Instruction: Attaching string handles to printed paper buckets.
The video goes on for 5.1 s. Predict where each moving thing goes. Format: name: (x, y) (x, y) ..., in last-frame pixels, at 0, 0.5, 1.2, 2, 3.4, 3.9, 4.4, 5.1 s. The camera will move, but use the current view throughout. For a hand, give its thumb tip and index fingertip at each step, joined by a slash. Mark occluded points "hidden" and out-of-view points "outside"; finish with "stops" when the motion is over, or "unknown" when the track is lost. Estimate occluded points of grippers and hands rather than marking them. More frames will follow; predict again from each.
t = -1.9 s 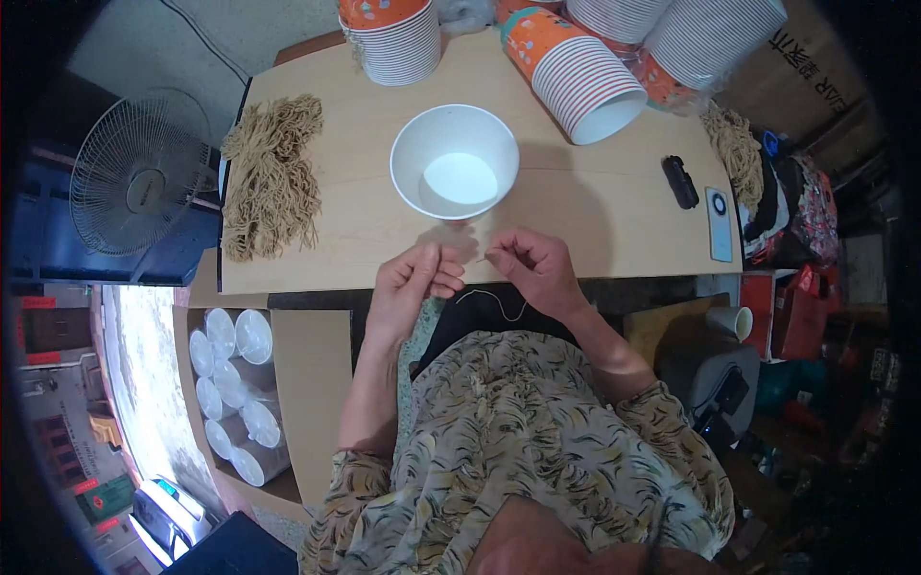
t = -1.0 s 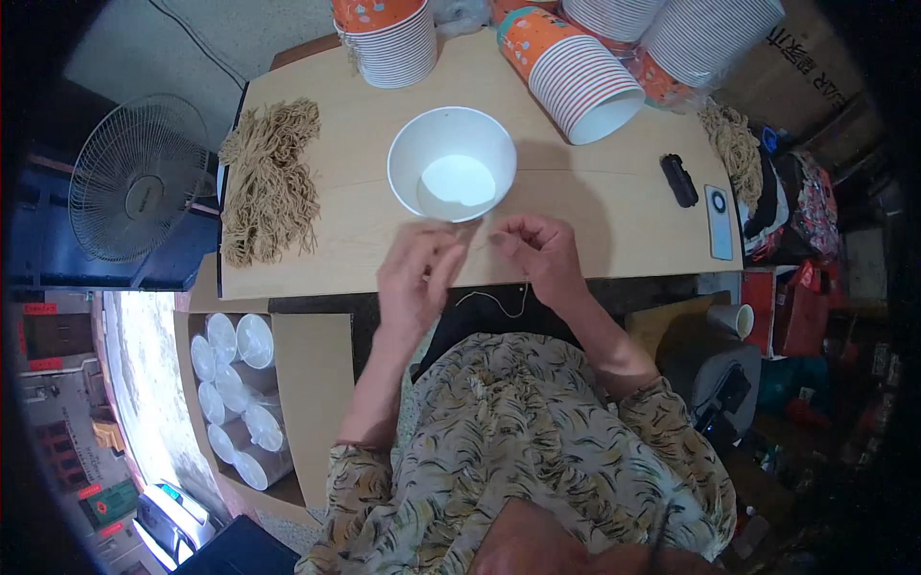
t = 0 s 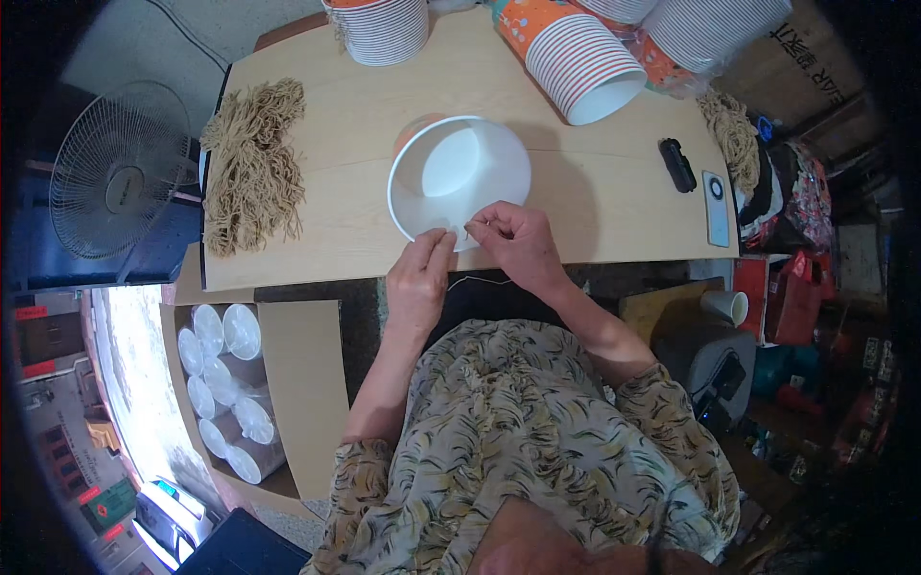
orange printed paper bucket with white inside: (458, 180) (460, 178) (453, 175) (451, 177) (449, 178) (451, 178) (452, 179) (429, 153)
left hand: (444, 256)/(450, 234) (450, 252)/(452, 233) (452, 250)/(453, 236) (451, 251)/(456, 238) (455, 252)/(455, 237) (456, 251)/(456, 239) (456, 251)/(456, 239) (443, 224)/(426, 189)
right hand: (472, 226)/(475, 229) (472, 224)/(475, 227) (482, 217)/(483, 219) (481, 222)/(482, 225) (484, 219)/(485, 223) (484, 221)/(486, 224) (486, 223)/(490, 223) (475, 199)/(473, 202)

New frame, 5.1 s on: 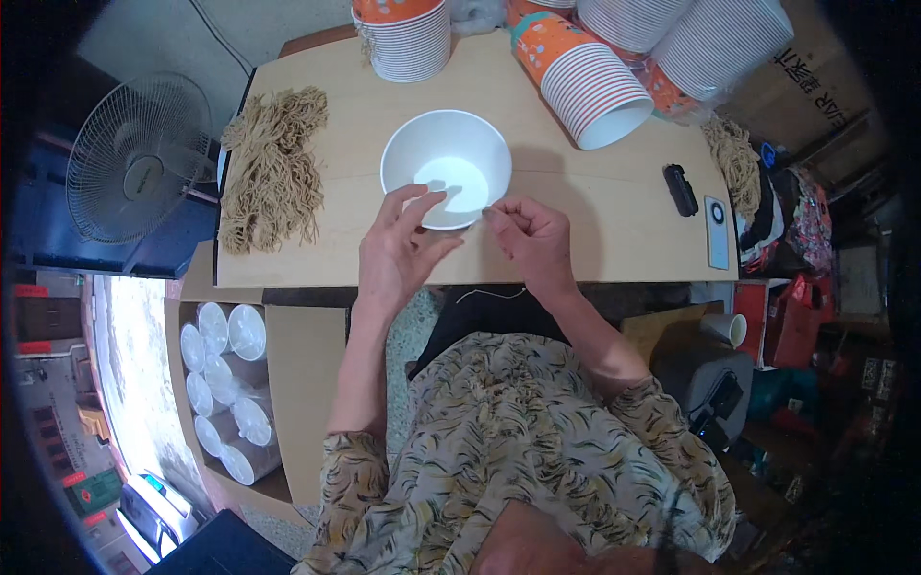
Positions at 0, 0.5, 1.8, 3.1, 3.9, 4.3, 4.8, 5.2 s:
orange printed paper bucket with white inside: (446, 170) (446, 170) (454, 201) (460, 171) (450, 161) (435, 159) (435, 148) (435, 152)
piece of tan twine: (502, 296) (495, 292) (467, 289) (502, 296) (488, 291) (486, 285) (484, 222) (496, 205)
left hand: (458, 236)/(443, 202) (465, 259)/(463, 252) (440, 274)/(446, 250) (446, 242)/(460, 232) (460, 225)/(466, 210) (453, 217)/(455, 198) (468, 207)/(471, 183) (481, 203)/(479, 225)
right hand: (490, 213)/(487, 217) (481, 246)/(481, 244) (465, 253)/(470, 256) (478, 228)/(470, 223) (474, 222)/(472, 225) (492, 253)/(495, 256) (502, 237)/(505, 237) (508, 207)/(499, 219)

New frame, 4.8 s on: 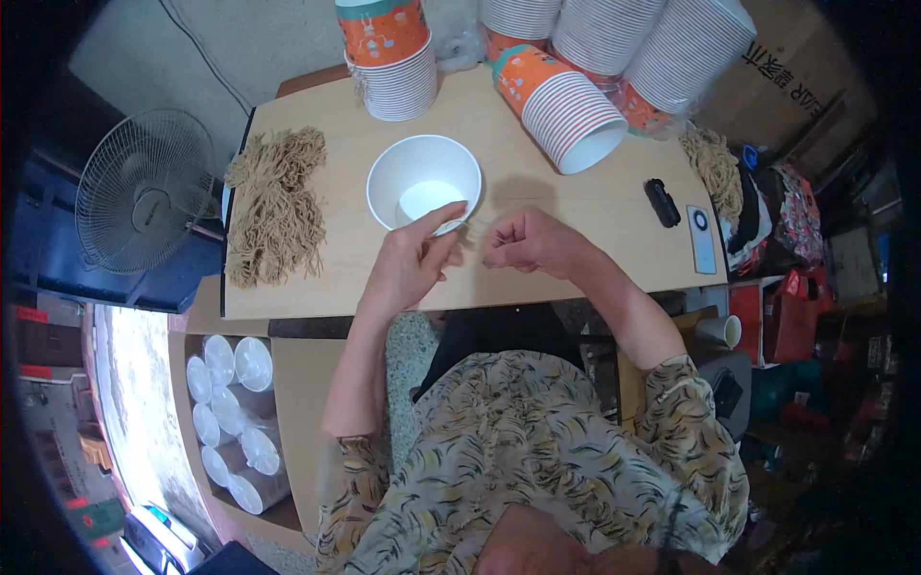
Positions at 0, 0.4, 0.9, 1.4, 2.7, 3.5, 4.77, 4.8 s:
piece of tan twine: (473, 250) (483, 233) (487, 234) (483, 231) (460, 244) (457, 240) (463, 246) (464, 246)
left hand: (458, 237)/(459, 215) (469, 232)/(469, 253) (476, 228)/(477, 247) (468, 235)/(477, 239) (449, 250)/(448, 241) (449, 244)/(453, 245) stops
right hand: (490, 263)/(493, 263) (493, 235)/(486, 246) (494, 235)/(500, 232) (503, 217)/(504, 220) (463, 233)/(465, 241) (464, 251)/(468, 245) (472, 250)/(469, 252) (472, 249)/(468, 251)

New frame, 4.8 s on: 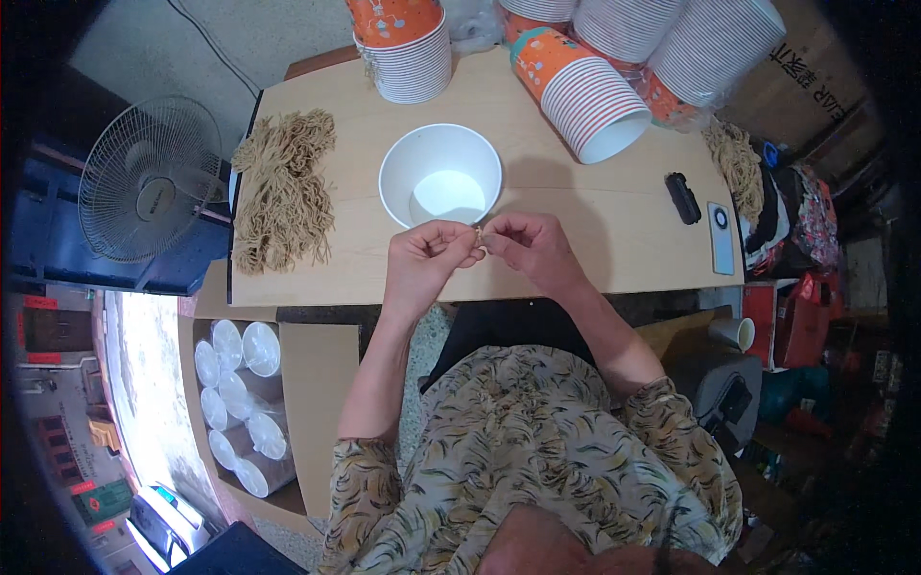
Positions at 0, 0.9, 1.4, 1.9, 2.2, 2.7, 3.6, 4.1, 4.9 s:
orange printed paper bucket with white inside: (440, 178) (440, 178) (440, 178) (440, 178) (440, 178) (440, 178) (440, 178) (440, 178) (412, 167)
piece of tan twine: (479, 237) (483, 234) (488, 236) (483, 240) (486, 242) (485, 243) (492, 235) (513, 228) (476, 162)
left hand: (469, 235)/(474, 231) (479, 244)/(482, 235) (479, 242)/(485, 238) (476, 245)/(475, 239) (477, 245)/(477, 239) (474, 242)/(474, 238) (487, 245)/(488, 231) (468, 240)/(467, 233) (459, 208)/(454, 195)
right hand: (488, 241)/(484, 243) (489, 236)/(486, 239) (499, 221)/(496, 226) (488, 241)/(485, 241) (487, 238)/(487, 242) (488, 234)/(484, 236) (502, 227)/(500, 228) (551, 227)/(555, 231) (567, 193)/(550, 176)

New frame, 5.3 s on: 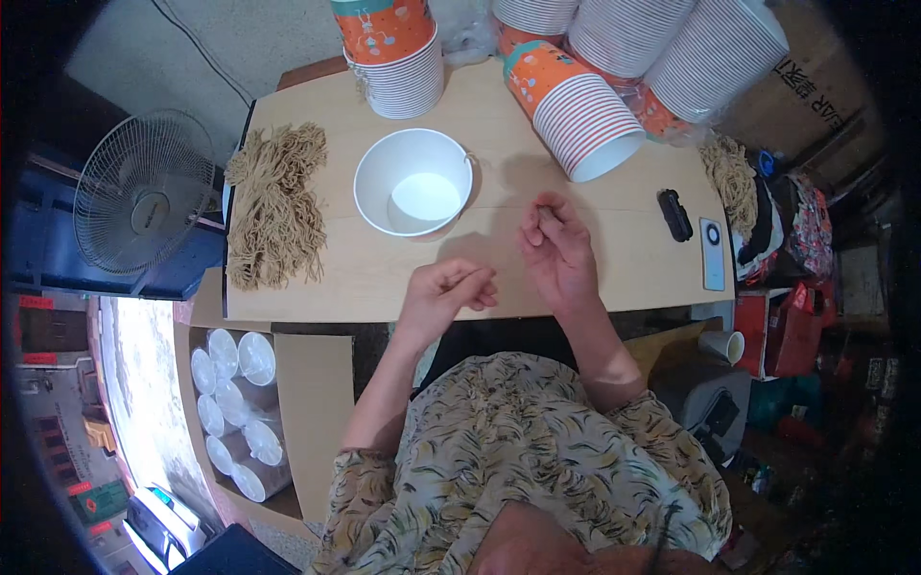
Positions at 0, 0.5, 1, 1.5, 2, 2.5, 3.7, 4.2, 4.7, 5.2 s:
orange printed paper bucket with white inside: (413, 183) (413, 183) (413, 183) (413, 183) (416, 176) (393, 179) (409, 172) (410, 173) (411, 171) (407, 178)
piece of tan twine: (478, 194) (471, 229) (475, 261) (492, 197) (426, 177) stops
left hand: (485, 273)/(491, 276) (478, 298)/(481, 293) (464, 275)/(461, 271) (374, 245)/(374, 234) (383, 233)/(384, 219) (389, 232)/(388, 221) (401, 263)/(401, 236) (401, 264)/(401, 235) (402, 263)/(402, 235) (410, 261)/(409, 241)
right hand: (546, 216)/(540, 196) (489, 283)/(478, 270) (490, 266)/(489, 264) (522, 217)/(519, 211) (442, 260)/(439, 249) (460, 216)/(463, 206) (441, 231)/(446, 224) (444, 228)/(445, 225) (446, 227)/(453, 225) (433, 235)/(440, 233)

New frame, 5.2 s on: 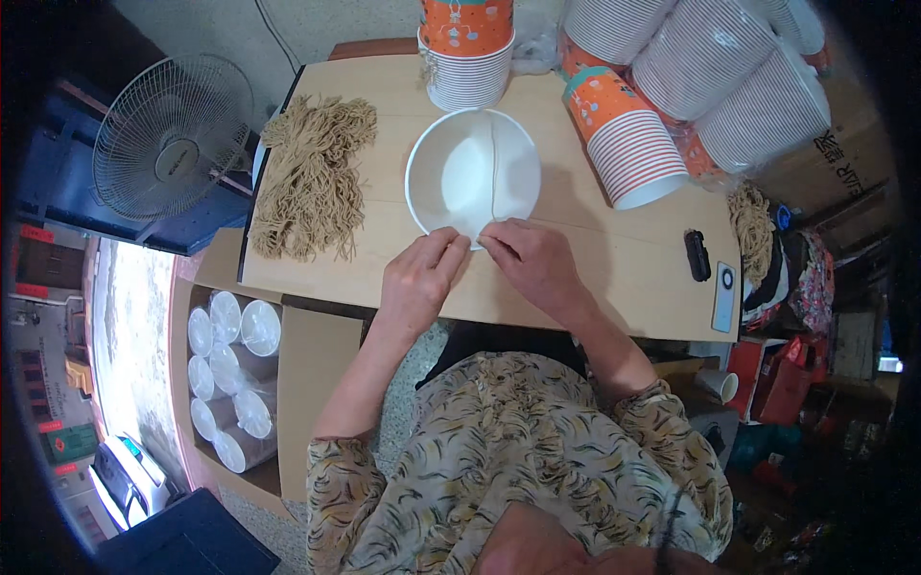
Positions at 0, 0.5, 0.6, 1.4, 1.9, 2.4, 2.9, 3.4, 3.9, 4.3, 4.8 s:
orange printed paper bucket with white inside: (472, 177) (434, 202) (436, 201) (450, 208) (454, 203) (458, 210) stops
piece of tan twine: (494, 172) (447, 187) (441, 205) (444, 208) (461, 199) (469, 204) (477, 193) (480, 185) (487, 188) stops
left hand: (459, 258)/(463, 238) (457, 263)/(467, 247) (455, 259)/(461, 245) (473, 264)/(473, 255) (461, 249)/(464, 246) (453, 232)/(462, 226) (464, 240)/(474, 238) (457, 245)/(468, 253) (457, 253)/(466, 253) (455, 245)/(459, 246) (448, 243)/(454, 245)
right hand: (488, 237)/(494, 237) (491, 242)/(482, 234) (512, 227)/(509, 212) (471, 280)/(475, 274) (486, 265)/(488, 253) (479, 270)/(480, 266) (483, 238)/(490, 234) stops

